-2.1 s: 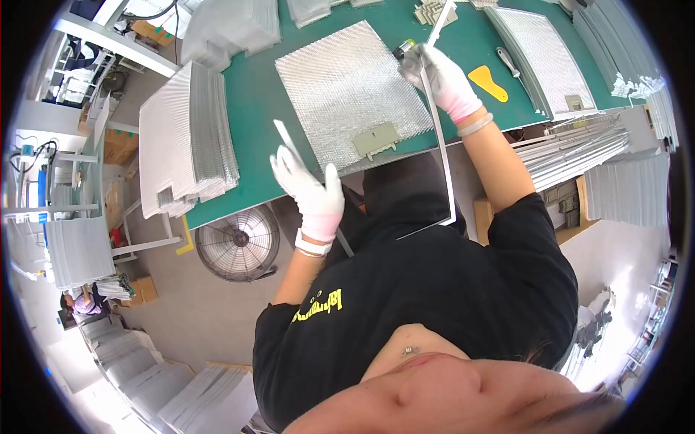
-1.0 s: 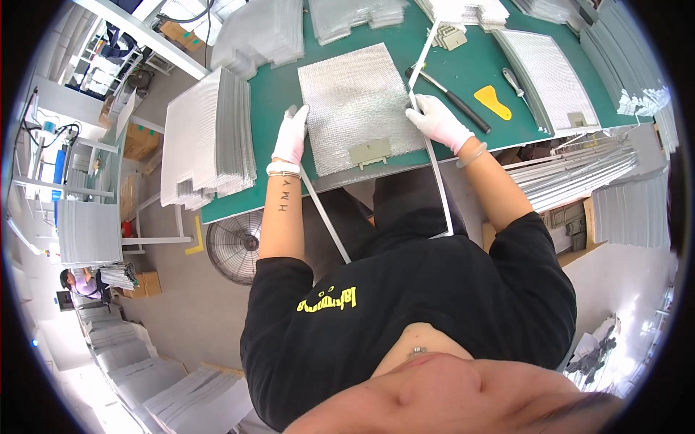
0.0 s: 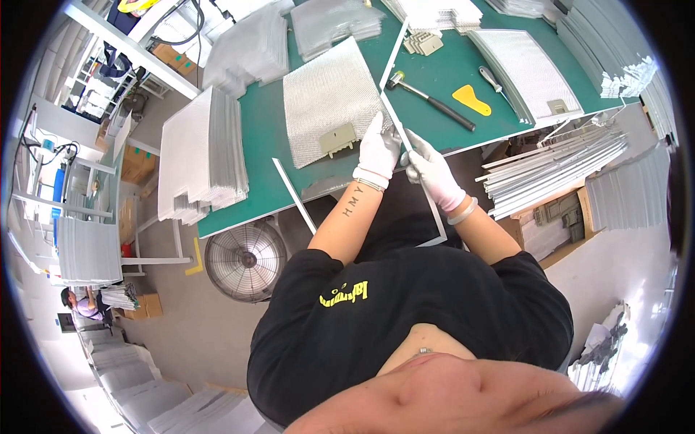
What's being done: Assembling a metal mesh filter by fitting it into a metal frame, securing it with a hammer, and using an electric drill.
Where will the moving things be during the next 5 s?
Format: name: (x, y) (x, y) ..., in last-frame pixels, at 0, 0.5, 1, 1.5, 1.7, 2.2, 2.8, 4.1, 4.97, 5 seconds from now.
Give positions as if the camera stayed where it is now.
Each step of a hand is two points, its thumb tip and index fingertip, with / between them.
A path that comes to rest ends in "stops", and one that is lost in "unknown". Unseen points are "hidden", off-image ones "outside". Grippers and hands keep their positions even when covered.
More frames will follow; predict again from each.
layered metal mesh panel with latch: (331, 102) (333, 102) (333, 101) (344, 96) (331, 104) (335, 77) (221, 93) (279, 63) (309, 108) (309, 107)
bent aluminum frame strip: (416, 163) (420, 168) (420, 176) (438, 158) (431, 157) (441, 156) (381, 135) (379, 74) (389, 70) (389, 69)
left hand: (375, 114)/(386, 110) (377, 110)/(385, 107) (381, 108)/(387, 107) (350, 151)/(351, 138) (285, 152)/(293, 145) (307, 148)/(282, 128) (216, 217)/(205, 202) (278, 150)/(269, 141) (266, 159)/(260, 150) (264, 159)/(258, 147)
right hand: (409, 154)/(403, 132) (414, 159)/(409, 139) (412, 168)/(410, 144) (393, 105)/(394, 107) (389, 105)/(391, 106) (414, 99)/(406, 92) (345, 120)/(333, 105) (363, 103)/(360, 89) (368, 92)/(365, 74) (368, 89)/(365, 71)

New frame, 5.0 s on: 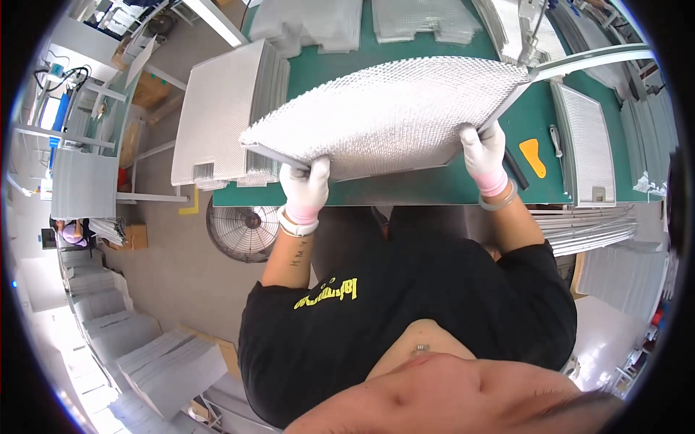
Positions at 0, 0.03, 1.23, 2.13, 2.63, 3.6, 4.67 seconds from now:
layered metal mesh panel with latch: (391, 119) (392, 120) (411, 262) (415, 254) (407, 257) (414, 193) (402, 138)
bent aluminum frame strip: (491, 119) (493, 120) (485, 218) (489, 209) (483, 212) (492, 159) (503, 134)
left hand: (322, 158)/(317, 143) (321, 157)/(316, 140) (387, 210)/(390, 185) (351, 218)/(371, 197) (357, 183)/(367, 168) (233, 221)/(326, 173) (308, 148)/(308, 141)
right hand: (459, 129)/(460, 104) (463, 127)/(462, 102) (496, 276)/(513, 272) (502, 270)/(523, 261) (493, 271)/(513, 268) (516, 201)/(507, 196) (525, 133)/(583, 91)

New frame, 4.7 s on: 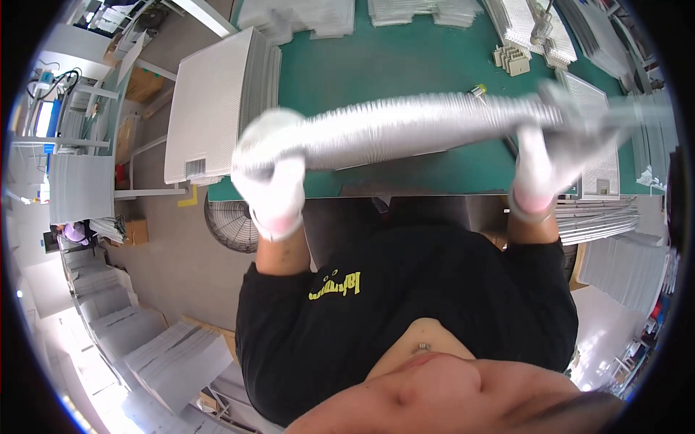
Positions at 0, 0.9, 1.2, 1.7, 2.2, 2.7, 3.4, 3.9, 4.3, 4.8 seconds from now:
layered metal mesh panel with latch: (402, 132) (390, 106) (389, 101) (406, 96) (407, 94) (410, 107) (406, 114) (414, 124) (410, 129) (407, 135)
bent aluminum frame strip: (516, 132) (486, 122) (491, 116) (501, 115) (499, 120) (495, 129) (498, 123) (506, 137) (507, 146) (501, 149)
left hand: (298, 143)/(298, 135) (306, 86)/(276, 115) (298, 85)/(290, 90) (363, 145)/(336, 122) (371, 159)/(342, 141) (349, 144)/(338, 117) (320, 122)/(315, 118) (315, 125)/(302, 118) (309, 112)/(303, 92) (318, 119)/(300, 93)
right hand: (539, 129)/(602, 88) (541, 61)/(511, 21) (533, 59)/(506, 9) (507, 75)/(528, 10) (516, 76)/(518, 51) (520, 87)/(522, 64) (521, 99)/(550, 52) (550, 108)/(526, 59) (541, 107)/(499, 72) (503, 107)/(472, 76)

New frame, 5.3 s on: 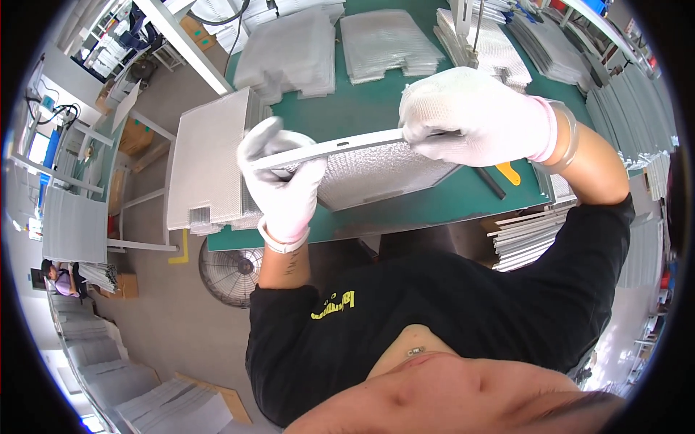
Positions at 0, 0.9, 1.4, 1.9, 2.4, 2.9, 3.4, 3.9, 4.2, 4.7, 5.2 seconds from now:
layered metal mesh panel with latch: (375, 174) (364, 158) (352, 167) (351, 173) (359, 176) (377, 146) (427, 129) (344, 130) (343, 130) (340, 131) (342, 138)
bent aluminum frame strip: (451, 171) (445, 167) (439, 166) (415, 183) (428, 174) (459, 140) (469, 123) (342, 163) (419, 165) (416, 166) (361, 162)
black-handled mallet with yellow tip: (483, 177) (483, 177) (483, 177) (483, 177) (483, 177) (483, 177) (472, 154) (502, 169) (496, 174) (486, 157) (536, 128)
left hand: (326, 158)/(265, 127) (297, 138)/(268, 119) (297, 140)/(276, 123) (315, 148)/(292, 132) (297, 142)/(279, 127) (298, 145)/(273, 122) (413, 101)/(442, 82) (435, 119)/(438, 106) (432, 121)/(432, 110) (431, 123)/(429, 112) (455, 134)/(434, 120)
right hand: (429, 143)/(401, 129) (424, 120)/(380, 106) (363, 124)/(329, 107) (378, 131)/(341, 112) (338, 138)/(345, 118) (520, 123)/(521, 102) (480, 180)/(476, 173) (482, 192)/(472, 177) (461, 199)/(452, 185) (465, 191)/(459, 181) (544, 178)/(542, 146)

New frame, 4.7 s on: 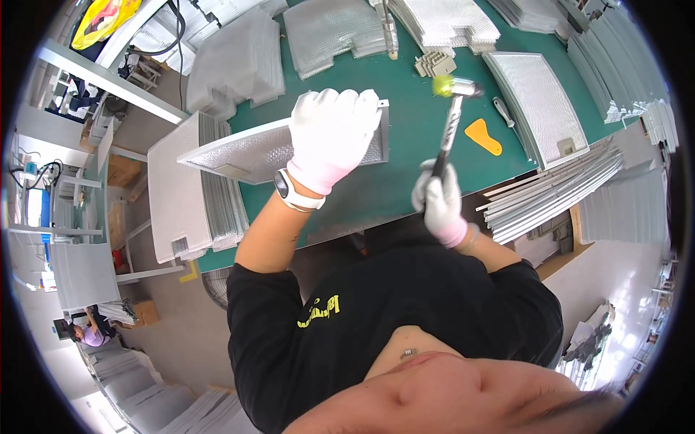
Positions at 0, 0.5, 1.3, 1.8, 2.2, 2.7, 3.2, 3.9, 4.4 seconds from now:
layered metal mesh panel with latch: (274, 146) (276, 153) (283, 141) (291, 134) (289, 130) (290, 127) (278, 133) (260, 141) (327, 199)
bent aluminum frame strip: (364, 164) (301, 173) (304, 163) (305, 161) (304, 159) (304, 156) (296, 159) (285, 163) (364, 164)
black-handled mallet with yellow tip: (448, 136) (488, 102) (444, 143) (432, 150) stops
orange electric drill with gray screw feeder: (384, 20) (384, 20) (384, 20) (367, 21) (349, 23) (320, 28) (252, 68) (311, 61) (325, 54)
left hand: (373, 113)/(367, 101) (402, 120)/(371, 110) (410, 122)/(386, 124) (406, 115)/(389, 114) (405, 103)/(394, 105) (404, 107)/(407, 100) (405, 120)/(395, 118) (395, 128)/(390, 120) (338, 280)/(339, 272)
right hand: (430, 177)/(424, 165) (516, 157)/(509, 119) (464, 152)/(454, 124) unknown

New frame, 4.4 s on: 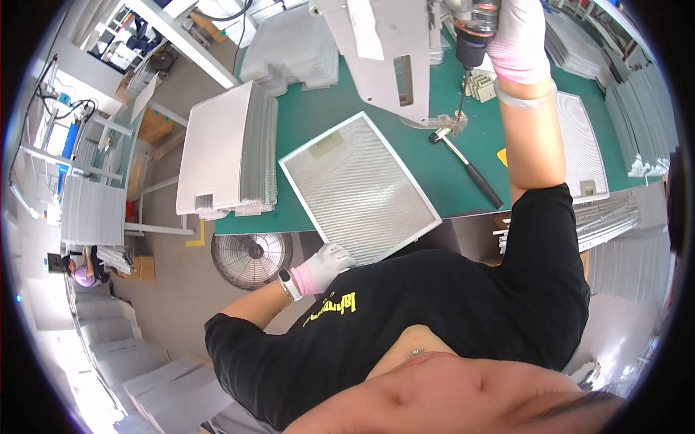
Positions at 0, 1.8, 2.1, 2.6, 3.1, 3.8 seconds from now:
layered metal mesh panel with latch: (359, 190) hidden hidden (386, 190) (371, 148) (585, 138)
bent aluminum frame strip: (402, 165) (452, 221) (448, 209) (442, 189) (433, 153) (615, 131)
orange electric drill with gray screw feeder: (418, 43) (390, 126) (433, 135) (436, 92) (436, 54) (436, 54)
left hand: (350, 270)/(353, 262) (419, 226)/(421, 202) (411, 238)/(424, 218) (379, 145)/(368, 125) (385, 71)/(367, 62) (232, 185)/(215, 179)
right hand: outside (456, 77)/(369, 61) (479, 97)/(386, 79) unknown

